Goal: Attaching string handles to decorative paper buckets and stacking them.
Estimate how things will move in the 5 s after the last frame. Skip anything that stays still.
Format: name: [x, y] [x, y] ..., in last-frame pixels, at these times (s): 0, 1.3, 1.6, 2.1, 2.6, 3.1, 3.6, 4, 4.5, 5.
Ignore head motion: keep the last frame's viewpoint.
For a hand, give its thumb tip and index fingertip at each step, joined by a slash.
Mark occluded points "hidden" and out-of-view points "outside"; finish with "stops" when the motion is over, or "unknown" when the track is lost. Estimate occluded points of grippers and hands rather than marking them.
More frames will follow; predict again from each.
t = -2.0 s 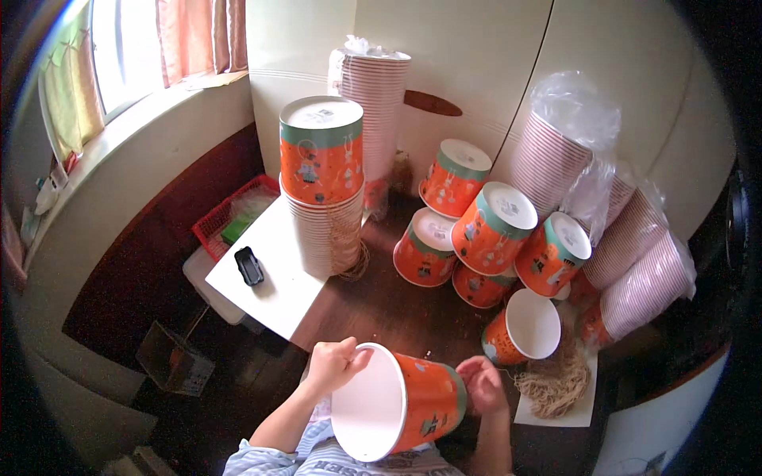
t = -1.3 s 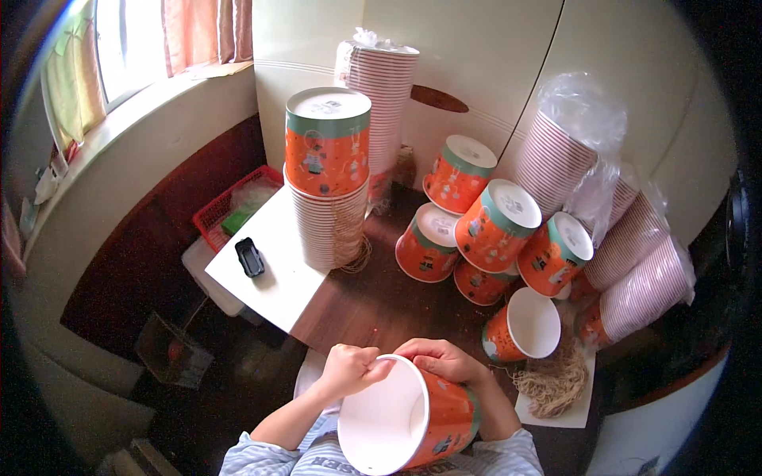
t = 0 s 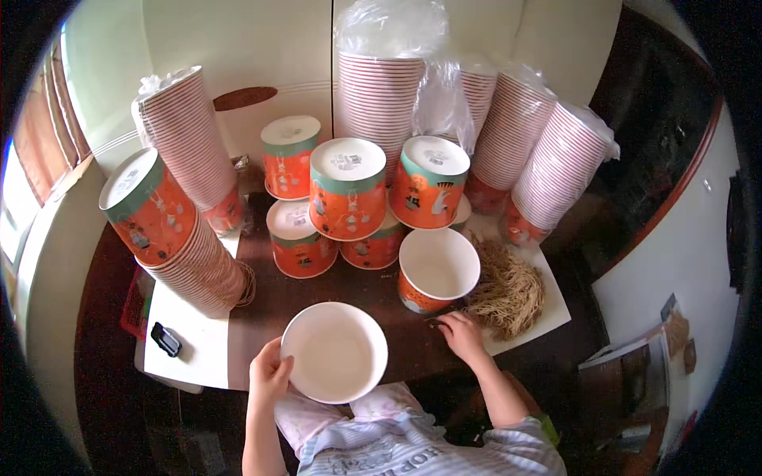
orange paper bucket with white interior: [335, 352] [355, 354] [355, 354] [354, 354] [355, 354] [355, 354] [355, 355] [354, 354] [354, 353] [341, 357]
piece of tan twine: hidden [379, 340] [379, 340] [378, 339] [376, 340] [373, 338] [372, 338] [372, 339] [335, 347] [306, 361]
left hand: [289, 356]/[286, 338] [318, 374]/[309, 353] [318, 374]/[309, 352] [319, 374]/[306, 351] [320, 377]/[306, 351] [306, 369]/[307, 355] [307, 373]/[302, 360] [309, 376]/[305, 359] [299, 365]/[300, 359] [247, 354]/[244, 358]
right hand: [442, 325]/[440, 318] [319, 352]/[318, 343] [321, 353]/[316, 343] [319, 352]/[312, 344] [317, 354]/[309, 344] [312, 354]/[299, 344] [313, 360]/[300, 351] [314, 362]/[300, 352] [316, 361]/[297, 341] [326, 358]/[317, 341]

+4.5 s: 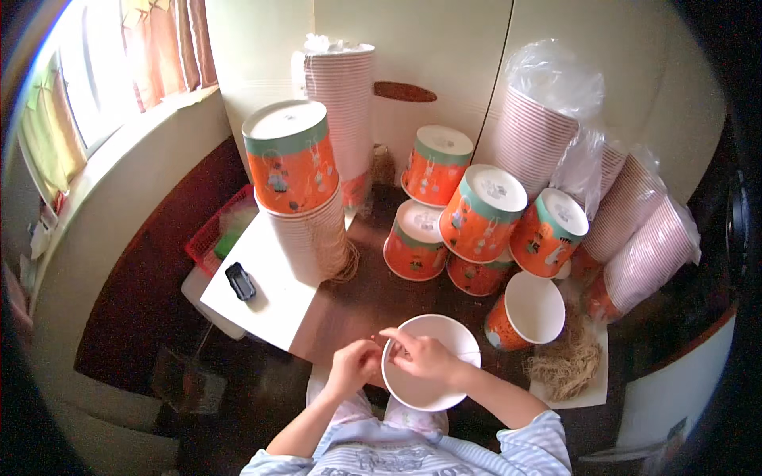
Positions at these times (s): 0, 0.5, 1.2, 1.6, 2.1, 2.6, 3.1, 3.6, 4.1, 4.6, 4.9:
piece of tan twine: [417, 351] [394, 355] [396, 338] [396, 339] [394, 340] [393, 344] [381, 338] [384, 346] [379, 340] stops
left hand: [373, 355]/[377, 351] [341, 328]/[336, 331] [390, 343]/[394, 347] [384, 339]/[385, 339] [386, 344]/[384, 341] [379, 345]/[375, 344] [373, 346]/[366, 340] [375, 343]/[371, 333] [374, 360]/[375, 349] [375, 349]/[376, 339] [380, 350]/[378, 340]
right hand: [393, 358]/[385, 333] [411, 359]/[409, 340] [406, 344]/[398, 339] [397, 352]/[395, 339] [396, 349]/[395, 340] [403, 347]/[404, 341] [386, 358]/[387, 348] [387, 352]/[388, 348] stops

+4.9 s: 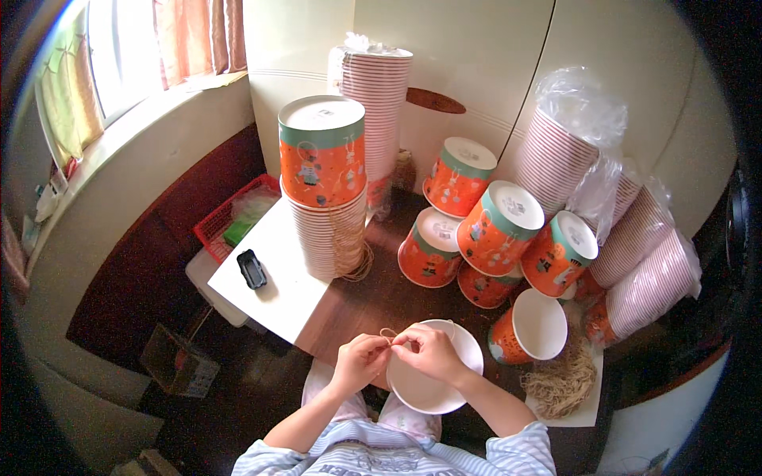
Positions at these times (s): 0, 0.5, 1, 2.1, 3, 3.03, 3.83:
piece of tan twine: [391, 337] [392, 343] [391, 349] [391, 351] [387, 357] [387, 358] [374, 389]
left hand: [388, 350]/[387, 341] [384, 355]/[387, 337] [380, 351]/[379, 329] [380, 347]/[375, 344] [363, 342]/[358, 339] [361, 342]/[357, 339] [366, 403]/[370, 400]
right hand: [395, 349]/[397, 344] [398, 349]/[397, 345] [401, 348]/[403, 339] [397, 351]/[397, 347] [399, 364]/[400, 362] [399, 364]/[401, 362] [359, 424]/[351, 422]

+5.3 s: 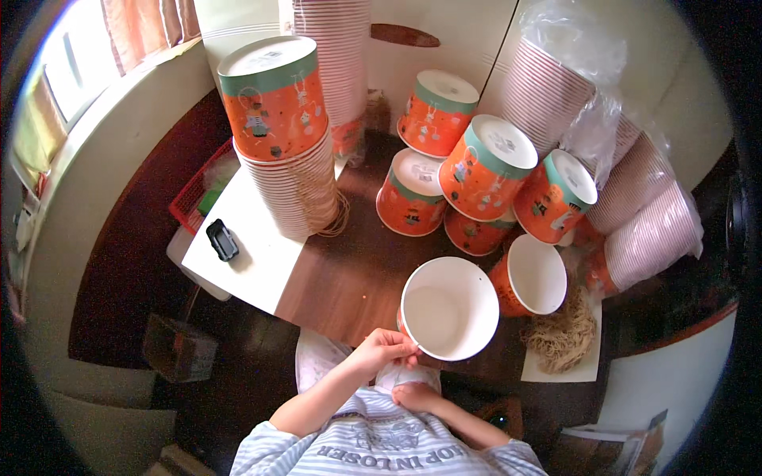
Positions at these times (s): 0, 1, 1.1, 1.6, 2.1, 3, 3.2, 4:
orange paper bucket with white interior: [449, 309] [450, 303] [447, 303] [419, 300] stops
piece of tan twine: [402, 355] [432, 369] [431, 369] [471, 351] [441, 346] [430, 312] stops
left hand: [414, 346]/[418, 353] [397, 296]/[418, 284] [389, 305]/[404, 295] [432, 364]/[433, 351] [422, 358]/[420, 351] [377, 257]/[379, 250] [379, 262]/[380, 256] [375, 264]/[381, 258]
right hand: [395, 399]/[397, 403] [452, 405]/[444, 408] [457, 408]/[449, 411] [547, 342]/[533, 342] [503, 309]/[493, 313] [397, 270]/[397, 266] stops

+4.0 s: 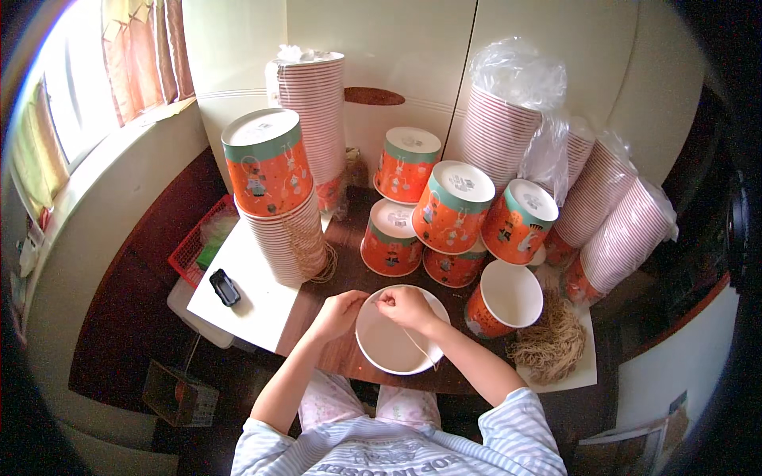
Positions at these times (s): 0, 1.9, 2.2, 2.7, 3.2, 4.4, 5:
orange paper bucket with white interior: [402, 330] [407, 311] [398, 305] stops
piece of tan twine: [414, 339] [375, 328] [387, 318] [393, 306] [398, 308] [396, 315] [390, 327]
left hand: [362, 301]/[367, 296] [368, 351]/[373, 342] [355, 353]/[362, 351] [378, 321]/[379, 312] [387, 326]/[388, 323] [377, 338]/[372, 319] [364, 346]/[363, 336]
right hand: [379, 302]/[383, 303] [375, 328]/[374, 324] [387, 316]/[379, 317] [401, 313]/[390, 299] [393, 321]/[387, 312] [386, 338]/[383, 320] [385, 338]/[388, 321]

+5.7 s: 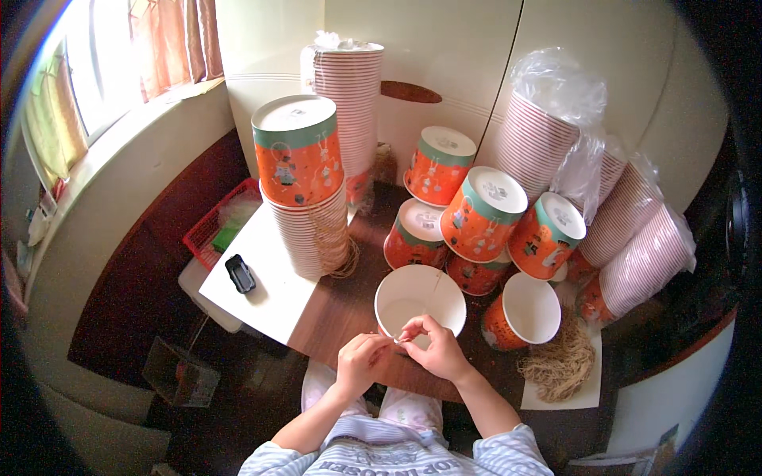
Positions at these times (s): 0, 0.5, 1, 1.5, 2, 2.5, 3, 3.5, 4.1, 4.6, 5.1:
left hand: [387, 348]/[388, 341] [394, 346]/[396, 338] [397, 342]/[396, 335] [394, 338]/[384, 332] [395, 336]/[384, 334] [392, 334]/[385, 332] [396, 344]/[393, 338] [379, 331]/[378, 332] [395, 338]/[394, 339] [383, 334]/[382, 332] [383, 341]/[386, 332]

